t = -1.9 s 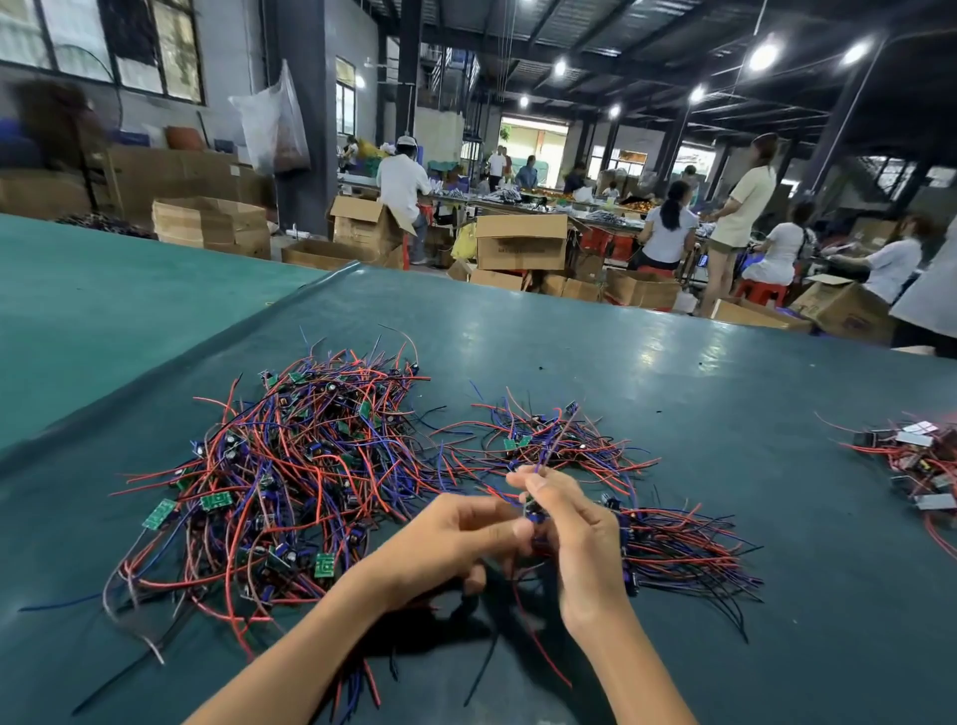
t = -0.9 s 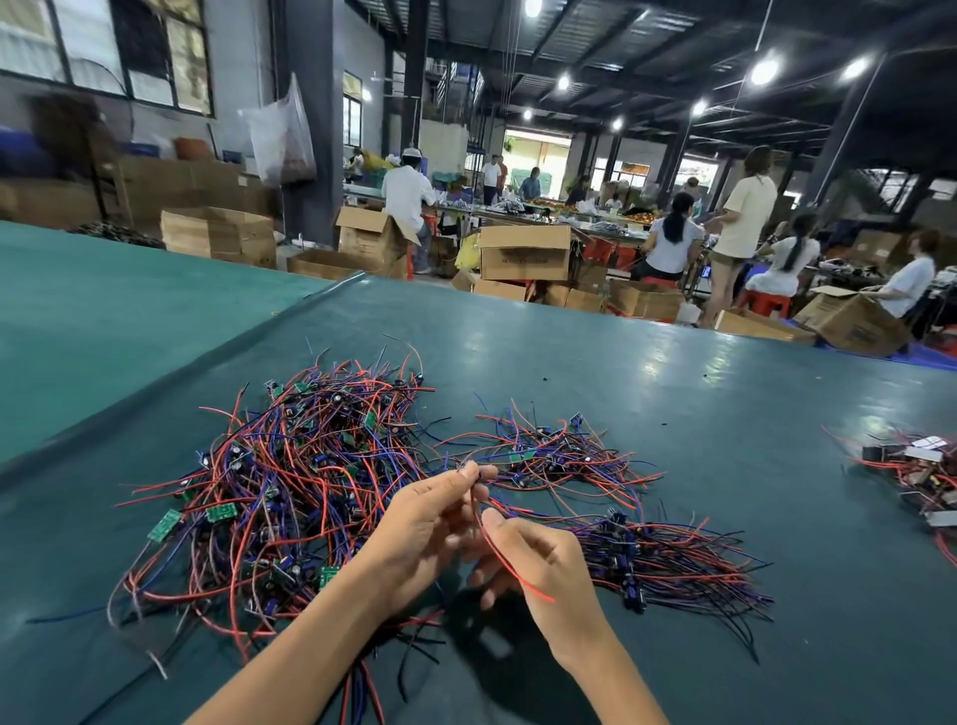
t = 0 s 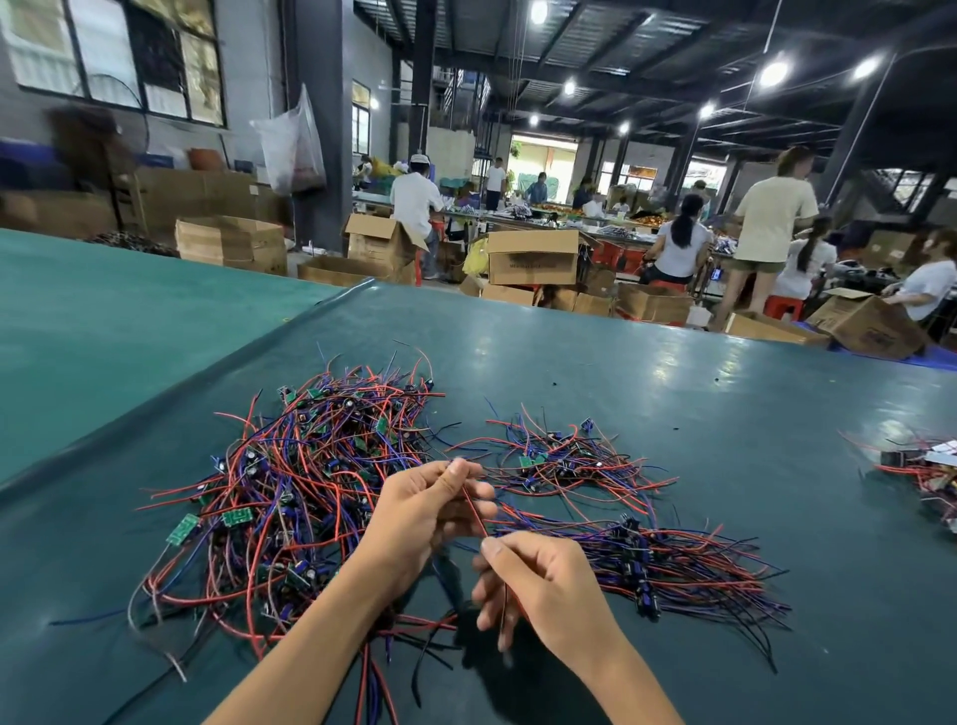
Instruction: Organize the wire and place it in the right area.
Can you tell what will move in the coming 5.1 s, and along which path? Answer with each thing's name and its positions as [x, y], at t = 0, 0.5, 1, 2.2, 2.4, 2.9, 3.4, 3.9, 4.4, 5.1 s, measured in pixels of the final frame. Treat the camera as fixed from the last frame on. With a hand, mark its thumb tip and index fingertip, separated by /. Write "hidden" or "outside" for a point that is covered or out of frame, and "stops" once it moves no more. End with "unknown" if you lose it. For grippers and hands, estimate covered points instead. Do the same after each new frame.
small circuit board with red, black and blue wires: [465, 490] [437, 477] [501, 471] [621, 507] [632, 524] [625, 529] hidden hidden hidden hidden
left hand: [462, 463]/[480, 475] [431, 446]/[448, 457] [501, 475]/[519, 477] [532, 500]/[526, 527] [570, 520]/[532, 551] [520, 502]/[487, 491] [372, 479]/[364, 468] [411, 427]/[396, 423] [355, 473]/[380, 461] [368, 464]/[364, 450]
right hand: [487, 544]/[477, 573] [481, 570]/[467, 585] [551, 503]/[525, 530] [670, 498]/[660, 500] [718, 526]/[723, 535] [725, 539]/[792, 550] [579, 580]/[566, 565] [589, 578]/[578, 555] [587, 578]/[577, 560] [603, 567]/[595, 549]

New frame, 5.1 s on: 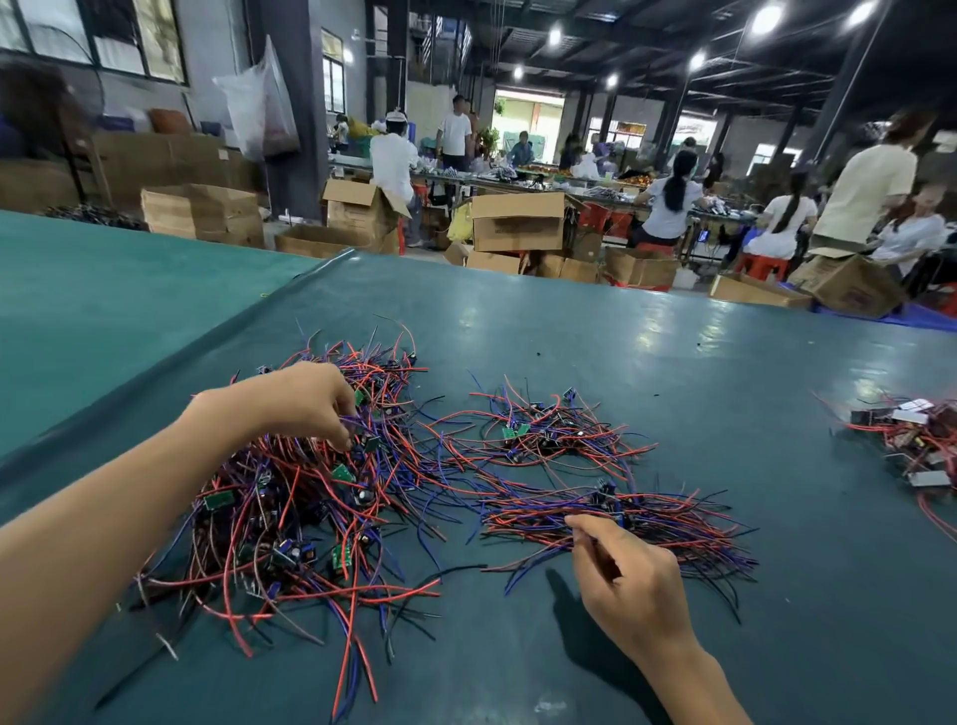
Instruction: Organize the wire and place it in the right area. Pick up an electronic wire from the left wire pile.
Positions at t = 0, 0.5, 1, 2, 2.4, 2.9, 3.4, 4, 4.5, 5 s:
small circuit board with red, black and blue wires: hidden [345, 368] [339, 347] [460, 521] [469, 514] [482, 509] [481, 504] [482, 511] [462, 520] [465, 478]
left hand: [350, 443]/[346, 430] [325, 352]/[352, 342] [329, 334]/[369, 300] [472, 490]/[479, 490] [488, 496]/[486, 504] [491, 510]/[490, 514] [491, 509]/[489, 513] [493, 515]/[487, 523] [485, 494]/[485, 511] [474, 453]/[474, 474]
right hand: [582, 534]/[574, 517] [581, 532]/[568, 522] [575, 545]/[563, 525] [526, 510]/[514, 505] [484, 487]/[471, 494] [495, 457]/[493, 470] [501, 425]/[497, 434] [519, 407]/[515, 425] [535, 424]/[518, 458] [460, 489]/[448, 513]

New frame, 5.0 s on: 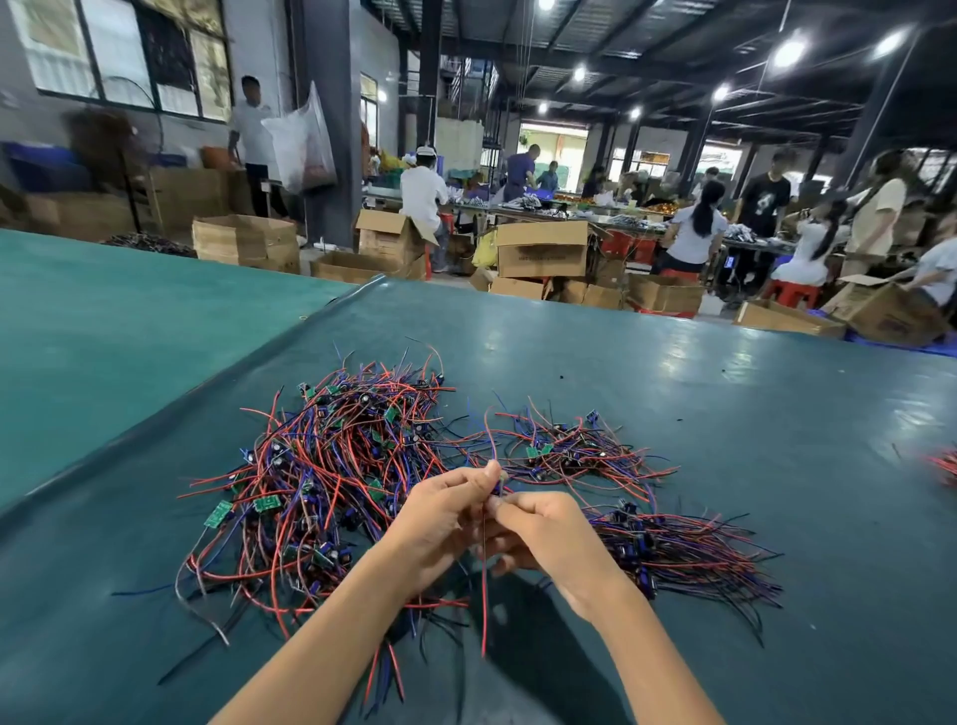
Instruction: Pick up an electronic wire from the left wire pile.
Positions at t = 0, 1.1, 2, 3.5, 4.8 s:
small circuit board with red, black and blue wires: [493, 490] [458, 452] [466, 449] [482, 486] [626, 521]
left hand: [502, 466]/[502, 487] [467, 424]/[461, 443] [458, 452]/[474, 437] [483, 482]/[486, 476] [512, 510]/[512, 515]
right hand: [488, 501]/[476, 524] [479, 549]/[462, 583] [554, 539]/[545, 541] [483, 506]/[477, 475] [636, 536]/[634, 522]

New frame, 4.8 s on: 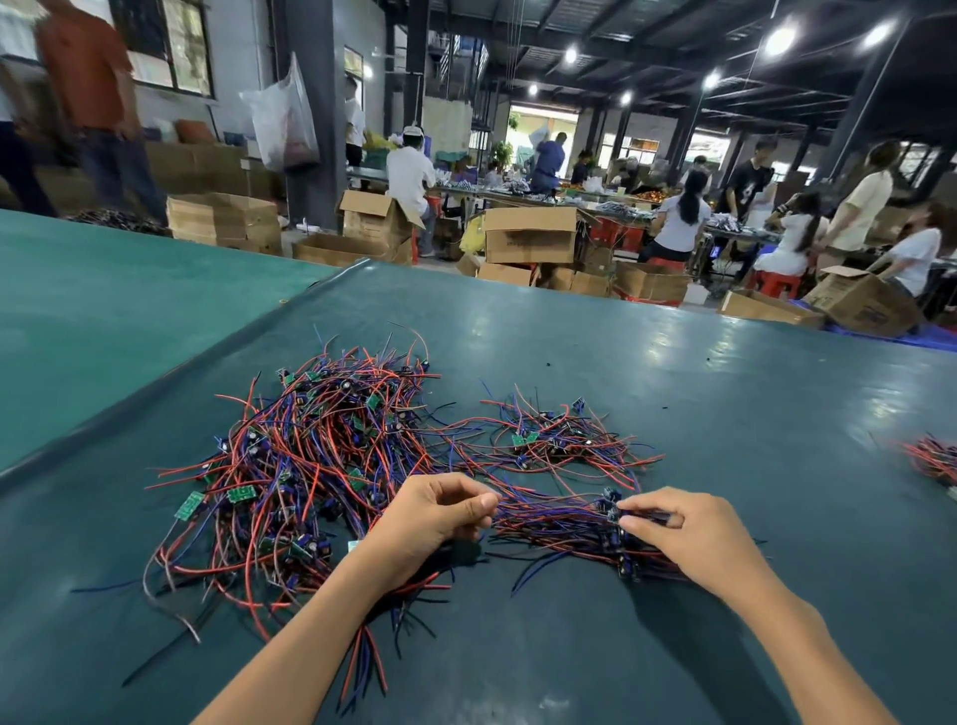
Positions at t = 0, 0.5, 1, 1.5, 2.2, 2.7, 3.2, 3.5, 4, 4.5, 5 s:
small circuit board with red, black and blue wires: hidden hidden hidden hidden [395, 359] [424, 345] [484, 480] [501, 504] [500, 500] stops
left hand: [495, 501]/[495, 505] [395, 399]/[399, 390] [398, 437]/[402, 428] [377, 427]/[376, 418] [390, 342]/[388, 364] [435, 333]/[442, 340] [487, 464]/[496, 492] [505, 489]/[519, 514] [499, 490]/[518, 506] [497, 486]/[515, 503] [492, 484]/[510, 500]
right hand: [620, 526]/[618, 512] [538, 514]/[522, 470] [474, 550]/[458, 543] [473, 549]/[455, 541] [470, 550]/[454, 545] [470, 540]/[457, 532] [493, 465]/[495, 459] [501, 484]/[496, 482] [508, 469]/[512, 492] [530, 433]/[524, 441] [510, 452]/[521, 465]

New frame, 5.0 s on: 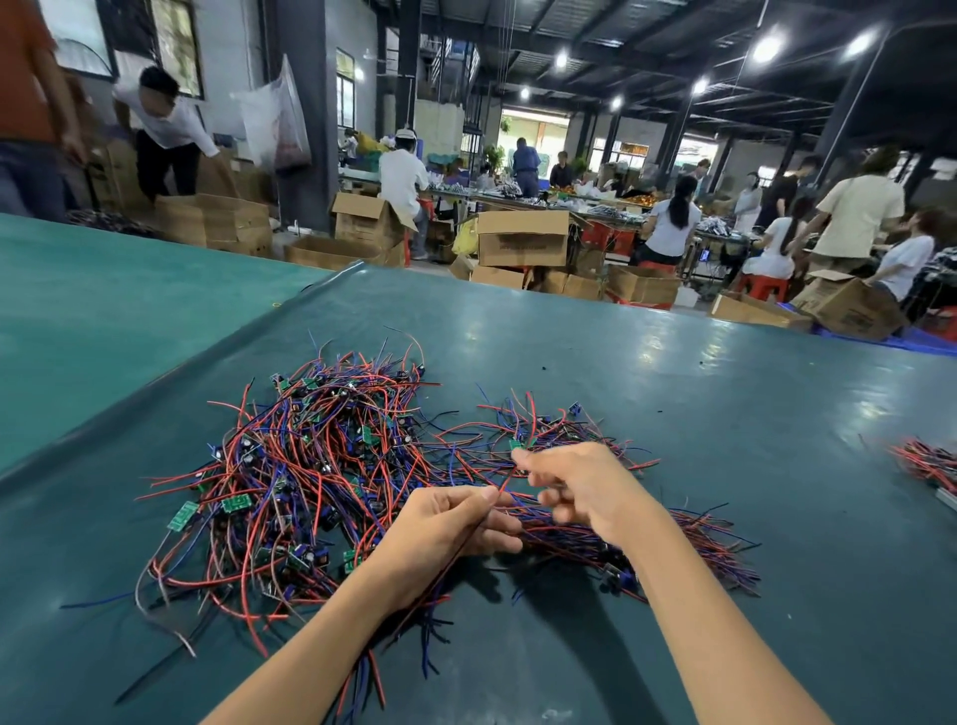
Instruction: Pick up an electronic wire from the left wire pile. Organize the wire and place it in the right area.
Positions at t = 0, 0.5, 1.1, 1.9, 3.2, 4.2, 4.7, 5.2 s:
small circuit board with red, black and blue wires: [496, 502] [502, 501] [500, 502] [470, 495] [432, 428] [485, 496] [495, 510] [495, 508]
left hand: [492, 490]/[510, 506] [500, 496]/[516, 510] [498, 495]/[512, 519] [492, 462]/[498, 469] [434, 415]/[437, 424] [497, 515]/[482, 501] [492, 511]/[495, 493] [475, 502]/[486, 500]
right hand: [509, 457]/[520, 470] [513, 455]/[514, 463] [537, 403]/[526, 404] [477, 487]/[458, 506] [476, 518]/[476, 570] [487, 521]/[480, 509] [494, 527]/[495, 499] [507, 523]/[503, 498]

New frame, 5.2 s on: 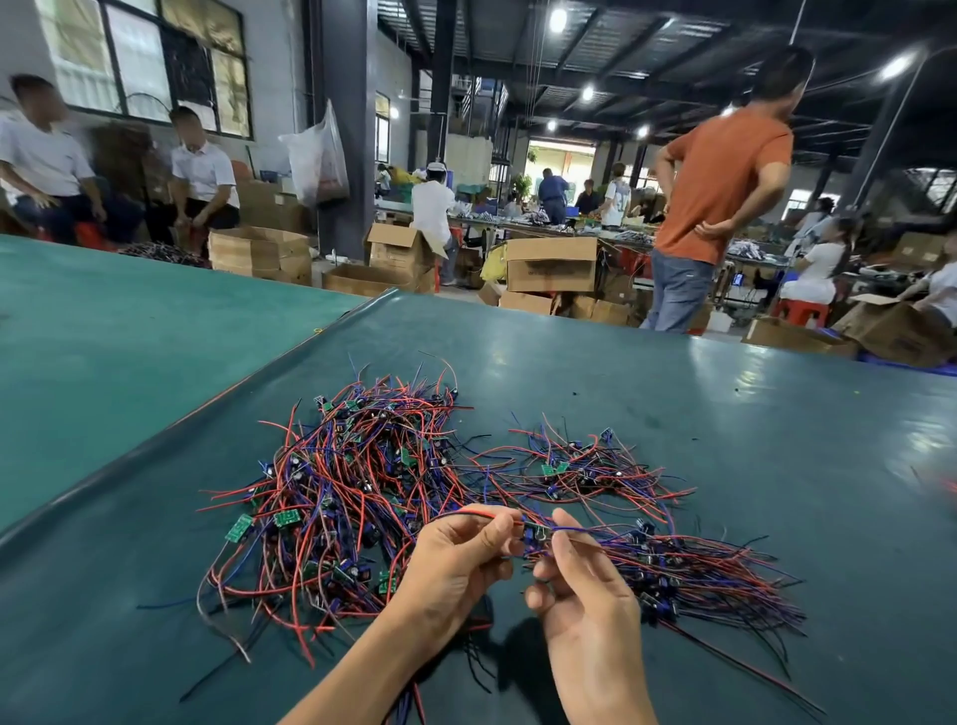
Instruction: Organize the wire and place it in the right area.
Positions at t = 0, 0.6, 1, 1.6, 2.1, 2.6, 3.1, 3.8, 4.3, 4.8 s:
small circuit board with red, black and blue wires: [532, 531] [578, 530] [647, 531] hidden hidden hidden hidden hidden hidden hidden
small green circuit board with wires: hidden hidden hidden hidden hidden hidden [409, 327] [489, 435] [577, 431] hidden
left hand: [513, 524]/[523, 522] [518, 513]/[521, 521] [566, 526]/[558, 538] [477, 486]/[465, 485] [410, 462]/[390, 467] [415, 465]/[400, 460] [411, 336]/[408, 315] [496, 456]/[493, 434] [554, 427]/[573, 421] [529, 488]/[541, 455]
right hand: [545, 546]/[540, 521] [654, 532]/[639, 521] [722, 530]/[725, 532] [781, 532]/[814, 517] [508, 552]/[506, 552] [522, 556]/[511, 542] [521, 560]/[514, 544] [542, 544]/[532, 521] [538, 540]/[527, 522] [528, 553]/[515, 543]

